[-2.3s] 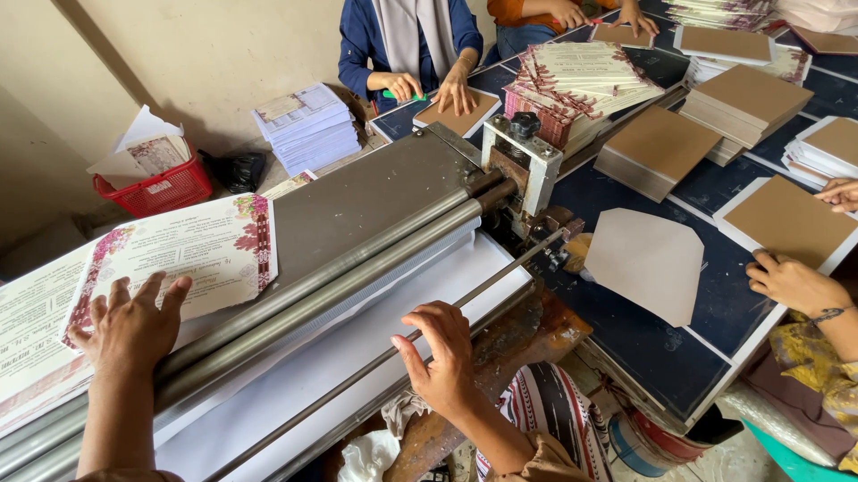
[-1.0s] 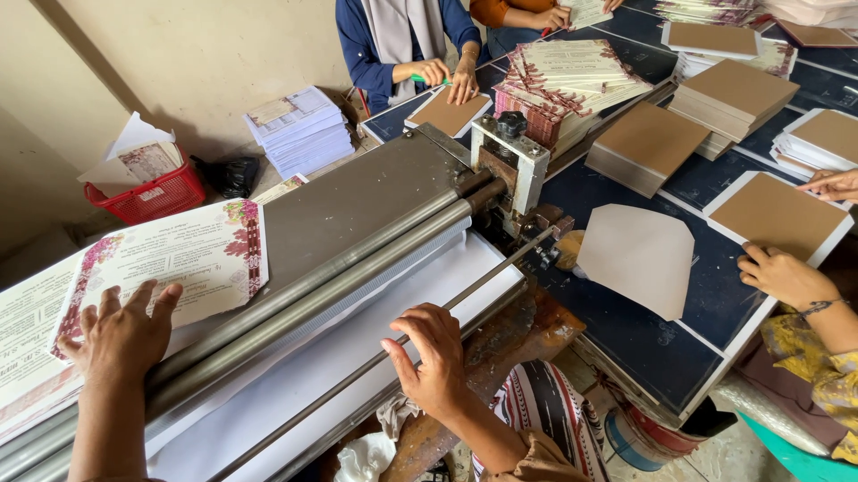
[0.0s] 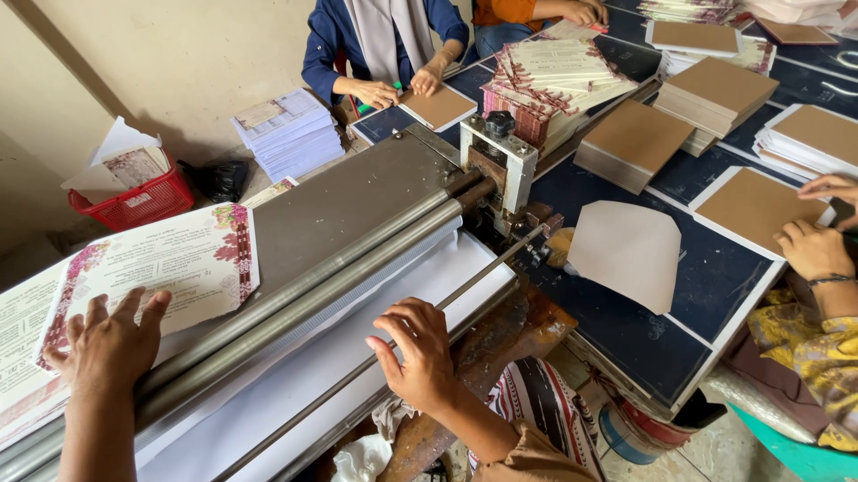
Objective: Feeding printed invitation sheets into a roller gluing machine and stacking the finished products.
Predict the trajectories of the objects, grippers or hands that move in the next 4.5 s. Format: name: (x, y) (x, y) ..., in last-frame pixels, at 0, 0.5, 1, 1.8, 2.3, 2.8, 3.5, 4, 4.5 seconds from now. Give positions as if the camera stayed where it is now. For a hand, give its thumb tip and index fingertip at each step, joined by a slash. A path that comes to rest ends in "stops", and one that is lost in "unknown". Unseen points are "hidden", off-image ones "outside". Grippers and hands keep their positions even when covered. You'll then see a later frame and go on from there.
floral printed invitation sheet: (155, 277) (159, 277) (200, 269) (331, 381) (670, 186) (596, 260) stops
floral printed invitation sheet: (21, 337) (21, 337) (21, 337) (21, 337) (9, 352) (58, 304) (119, 271) (140, 283) (140, 281)
left hand: (165, 289)/(141, 287) (162, 289)/(138, 286) (191, 293)/(187, 286) (155, 321)/(91, 309) (135, 316)/(84, 306) (124, 319)/(83, 316) (163, 302)/(157, 283) (173, 291)/(168, 294) (160, 292)/(149, 293)
right hand: (369, 335)/(378, 325) (340, 328)/(346, 321) (326, 345)/(328, 324) (449, 349)/(443, 326) (635, 277)/(644, 290) (641, 286)/(661, 293) (405, 342)/(410, 321) (382, 361)/(385, 346) (380, 363)/(382, 350)

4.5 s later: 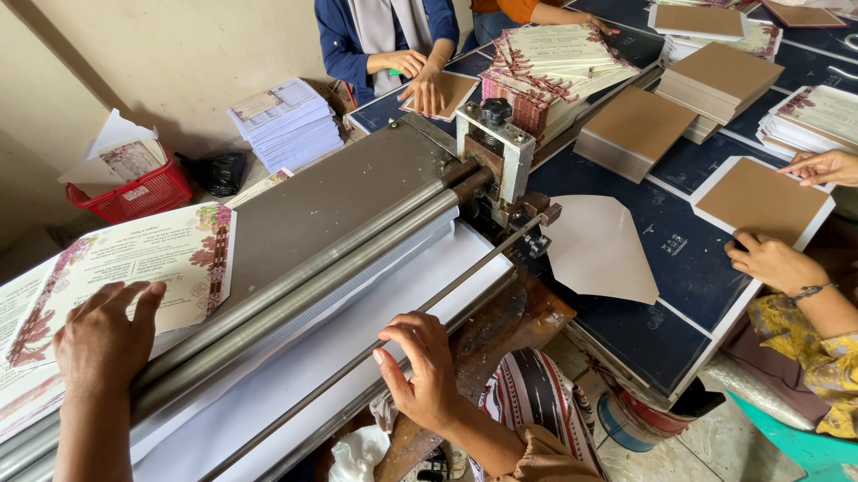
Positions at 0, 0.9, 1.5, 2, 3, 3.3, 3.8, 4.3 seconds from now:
floral printed invitation sheet: (137, 272) (137, 273) (170, 270) (223, 316) (534, 214) (591, 268) stops
floral printed invitation sheet: (19, 319) (19, 319) (19, 319) (19, 319) (30, 329) (34, 327) (140, 273) (157, 271)
left hand: (157, 282)/(147, 284) (152, 286)/(135, 287) (179, 288)/(180, 281) (170, 284)/(184, 277) (139, 308)/(103, 310) (105, 311)/(93, 322) (191, 282)/(188, 265) (186, 274)/(171, 266)
right hand: (378, 351)/(380, 339) (372, 353)/(376, 344) (316, 358)/(317, 333) (317, 352)/(310, 344) (637, 257)/(644, 254) (638, 289)/(632, 297) (573, 261)/(602, 253) (419, 329)/(434, 303)

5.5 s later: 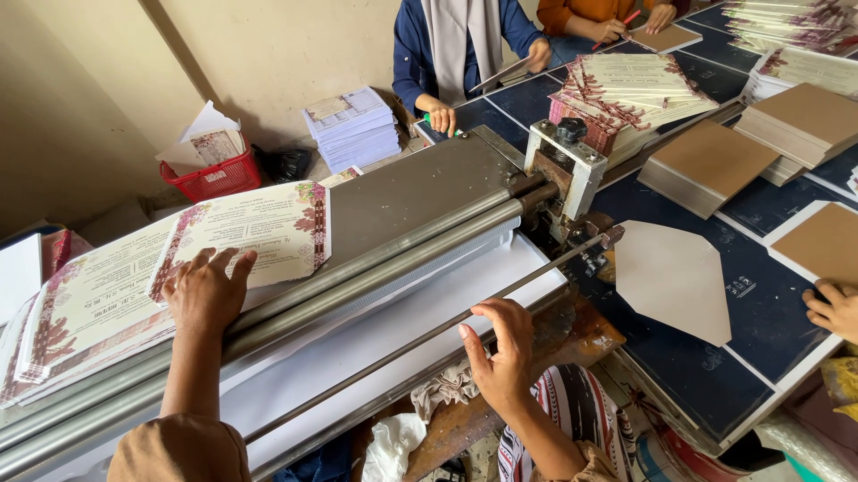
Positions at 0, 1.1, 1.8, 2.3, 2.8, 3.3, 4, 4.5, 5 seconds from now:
floral printed invitation sheet: (245, 237) (245, 239) (250, 234) (297, 248) (302, 380) (653, 179) (660, 291) stops
floral printed invitation sheet: (99, 295) (99, 295) (99, 295) (99, 295) (99, 295) (99, 295) (118, 279) (242, 231) (246, 232)
left hand: (252, 251)/(234, 250) (254, 255)/(235, 251) (260, 257)/(241, 251) (284, 255)/(278, 250) (233, 259)/(210, 250) (247, 281)/(194, 254) (189, 256)/(194, 251) (274, 251)/(257, 248) (265, 255)/(247, 248)
right hand: (464, 326)/(474, 311) (443, 323)/(452, 314) (393, 320)/(397, 310) (383, 323)/(383, 302) (438, 359)/(436, 354) (683, 288)/(701, 279) (634, 295)/(642, 291) (487, 336)/(492, 319) (473, 351)/(475, 339)

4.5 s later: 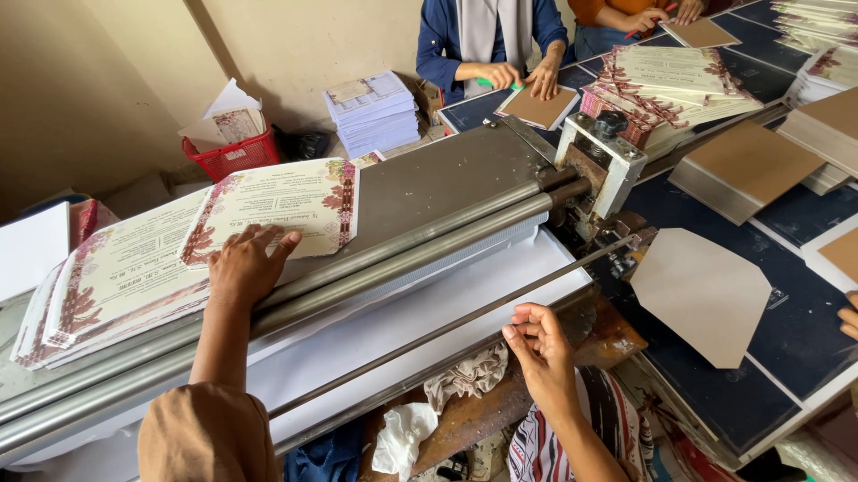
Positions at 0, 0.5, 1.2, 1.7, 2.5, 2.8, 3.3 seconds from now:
floral printed invitation sheet: (272, 210) (275, 212) (272, 213) (271, 213) (269, 216) (299, 220) (344, 316)
left hand: (298, 233)/(279, 228) (288, 235)/(270, 228) (282, 239)/(263, 232) (279, 240)/(263, 233) (283, 241)/(269, 236) (302, 245)/(297, 244) (250, 240)/(235, 231)
right hand: (508, 331)/(514, 314) (491, 345)/(494, 333) (485, 352)/(489, 343) (484, 354)/(488, 344) (478, 342)/(481, 336) (413, 324)/(419, 306) (445, 323)/(445, 321)

